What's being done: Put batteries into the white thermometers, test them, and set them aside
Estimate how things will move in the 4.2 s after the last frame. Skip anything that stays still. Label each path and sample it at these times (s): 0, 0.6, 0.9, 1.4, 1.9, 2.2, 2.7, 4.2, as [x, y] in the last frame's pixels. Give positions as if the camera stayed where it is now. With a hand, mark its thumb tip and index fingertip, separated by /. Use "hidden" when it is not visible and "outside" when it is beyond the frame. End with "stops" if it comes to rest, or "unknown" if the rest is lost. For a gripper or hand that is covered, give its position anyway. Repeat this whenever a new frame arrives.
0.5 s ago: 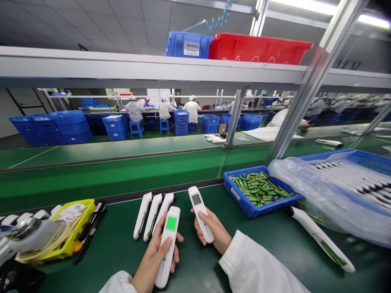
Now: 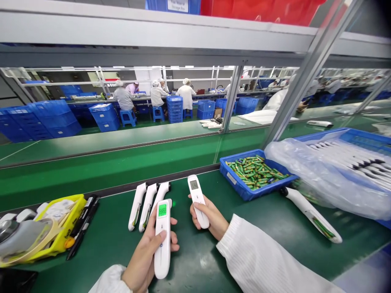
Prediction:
white thermometer: [198, 201] [193, 203] [196, 205] [201, 212] [192, 241] [195, 238] [185, 227] [166, 273]
white thermometer: [162, 238] [165, 232] [166, 233] [164, 231] [168, 232] [168, 231] [164, 227] [153, 224]
left hand: [168, 223]/[158, 204] [168, 230]/[155, 201] [169, 231]/[155, 201] [162, 227]/[151, 202] [165, 229]/[153, 202] [165, 230]/[154, 203] [163, 226]/[148, 201] [156, 233]/[155, 213]
right hand: [194, 201]/[191, 196] [187, 213]/[186, 210] [185, 217]/[189, 222] [182, 229]/[189, 232] [171, 256]/[168, 250] [170, 256]/[164, 236] [180, 230]/[169, 233] [178, 275]/[171, 258]

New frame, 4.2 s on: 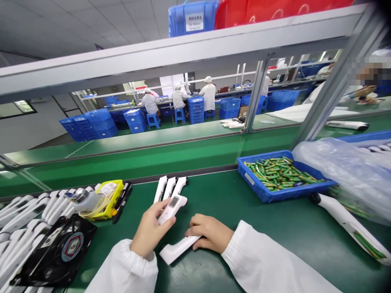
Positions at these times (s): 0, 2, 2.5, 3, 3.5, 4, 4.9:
white thermometer: [160, 190] [160, 190] [160, 190] [160, 190] [159, 189] [158, 188] [179, 212]
white thermometer: [180, 186] [180, 186] [180, 186] [180, 186] [194, 194] [207, 197] [208, 207]

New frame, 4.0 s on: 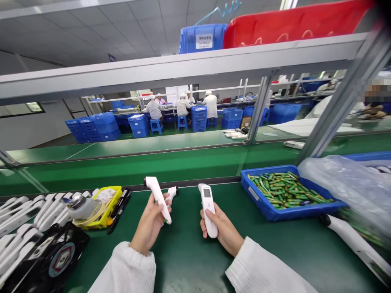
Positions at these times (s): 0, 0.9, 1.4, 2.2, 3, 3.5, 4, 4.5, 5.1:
white thermometer: [158, 199] [178, 227] [179, 227] [183, 225] [184, 227] [184, 226] [183, 226] [177, 226] [176, 222]
white thermometer: [208, 210] [208, 220] [206, 222] [202, 223] [202, 224] [202, 222] [202, 223] [207, 224] [191, 225]
left hand: [164, 201]/[162, 190] [183, 215]/[187, 217] [185, 219]/[181, 203] [187, 225]/[175, 200] [187, 225]/[175, 202] [186, 224]/[175, 202] [185, 223]/[177, 200] [181, 214]/[179, 201] [190, 225]/[184, 210]
right hand: [205, 208]/[205, 209] [202, 211]/[204, 214] [201, 214]/[201, 215] [201, 223]/[194, 212] [198, 225]/[194, 213] [199, 222]/[195, 213] [198, 222]/[194, 215] [205, 211]/[199, 216] [193, 229]/[188, 232]

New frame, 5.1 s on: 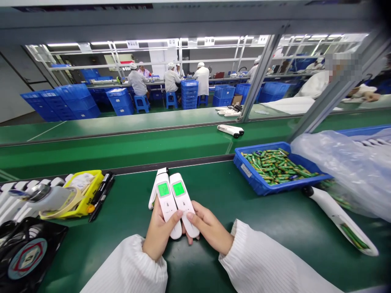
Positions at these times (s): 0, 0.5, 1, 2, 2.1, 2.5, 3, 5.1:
white thermometer: [168, 205] [165, 206] [168, 208] [173, 209] [173, 210] [176, 210] [175, 209] [152, 196]
white thermometer: [184, 205] [182, 207] [185, 208] [191, 209] [191, 208] [194, 206] [191, 208] [166, 191]
pair of white thermometers: [230, 130] [230, 130] [230, 130] [230, 130] [230, 130] [230, 130] [230, 130] [179, 146]
left hand: [184, 208]/[176, 192] [182, 209]/[170, 192] [185, 211]/[174, 195] [179, 210]/[177, 191] [176, 208]/[177, 190] [178, 210]/[181, 191] [177, 209]/[180, 190] [155, 193]/[150, 187]
right hand: [186, 212]/[181, 214] [181, 224]/[186, 232] [174, 232]/[179, 237] [177, 230]/[179, 233] [178, 228]/[179, 231] [179, 232]/[173, 213] [178, 228]/[174, 226] [187, 151]/[186, 146]

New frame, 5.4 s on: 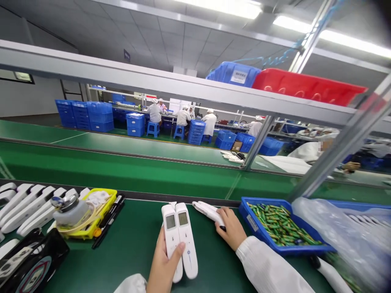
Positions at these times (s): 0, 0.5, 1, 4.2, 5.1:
white thermometer: [172, 241] [181, 246] [174, 230] hidden hidden
white thermometer: [167, 223] [167, 223] [167, 223] [167, 223] [165, 241]
white thermometer: [186, 240] [195, 246] [184, 278] hidden hidden
pair of white thermometers: [209, 212] [224, 222] [224, 222] [219, 218] [222, 220]
left hand: [182, 236]/[171, 221] [191, 248]/[181, 224] [183, 243]/[173, 216] unknown
right hand: [218, 222]/[216, 213] [193, 265]/[189, 253] [199, 271]/[196, 266] [222, 232]/[220, 223] [224, 236]/[224, 224]

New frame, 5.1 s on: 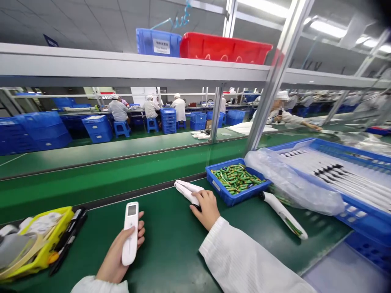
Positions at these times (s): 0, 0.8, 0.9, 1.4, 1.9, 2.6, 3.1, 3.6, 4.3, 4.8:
white thermometer: [130, 233] [144, 241] [142, 241] [151, 235] [150, 235] [150, 234] [146, 237] [149, 236] stops
left hand: [139, 224]/[141, 213] [148, 225]/[148, 214] [146, 226]/[147, 213] [155, 233]/[144, 208] [153, 234]/[142, 208] [149, 231]/[142, 207] [144, 228]/[144, 210] [148, 232]/[145, 210] stops
right hand: [193, 205]/[191, 195] [192, 205]/[191, 195] [192, 205]/[191, 195] [192, 204]/[191, 195] [192, 204]/[191, 195] [192, 201]/[192, 193] [137, 260]/[139, 270] [141, 256]/[142, 268] [142, 258]/[140, 256] [143, 254]/[141, 262]

